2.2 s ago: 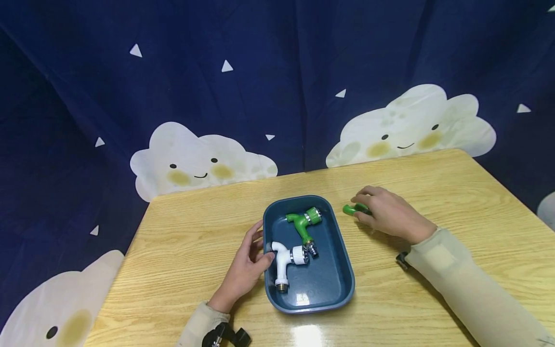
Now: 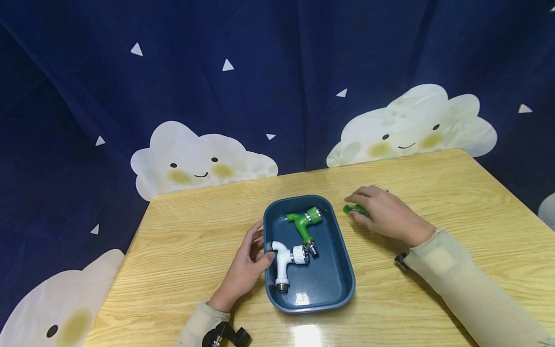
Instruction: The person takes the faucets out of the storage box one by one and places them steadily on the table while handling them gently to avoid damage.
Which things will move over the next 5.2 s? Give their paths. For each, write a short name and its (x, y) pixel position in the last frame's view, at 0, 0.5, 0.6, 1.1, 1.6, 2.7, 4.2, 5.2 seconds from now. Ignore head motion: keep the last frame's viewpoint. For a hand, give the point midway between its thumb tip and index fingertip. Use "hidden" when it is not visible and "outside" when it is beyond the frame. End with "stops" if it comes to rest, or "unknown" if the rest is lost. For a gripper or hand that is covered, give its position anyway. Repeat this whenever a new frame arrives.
right hand: (351, 207) (348, 208) (348, 208) (345, 210) (341, 212) (330, 223) (315, 241) (300, 251)

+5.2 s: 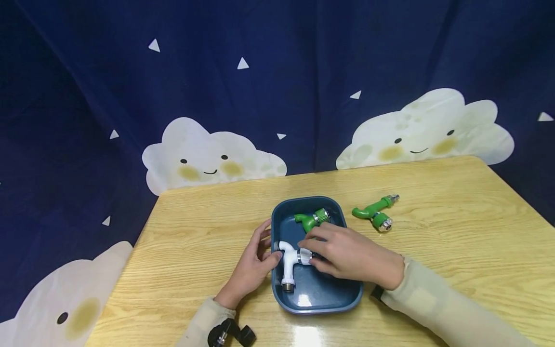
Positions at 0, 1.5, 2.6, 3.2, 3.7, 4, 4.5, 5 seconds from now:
right hand: (308, 253) (297, 262) (299, 263) stops

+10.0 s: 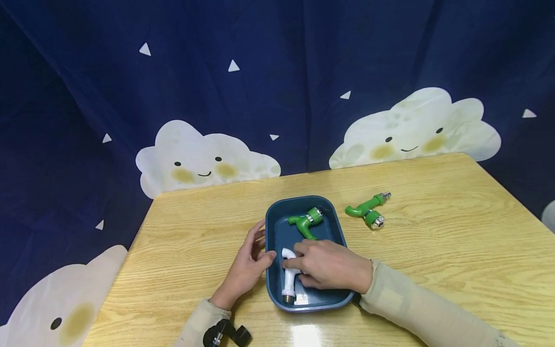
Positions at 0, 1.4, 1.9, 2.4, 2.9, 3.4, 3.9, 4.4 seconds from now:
white plastic faucet: (290, 272) (291, 270) (291, 270) (291, 268) (291, 267) (292, 266) (292, 262) (291, 260)
right hand: (293, 270) (293, 267) (294, 267) (294, 266) (294, 265) (294, 262) (294, 260) (294, 257)

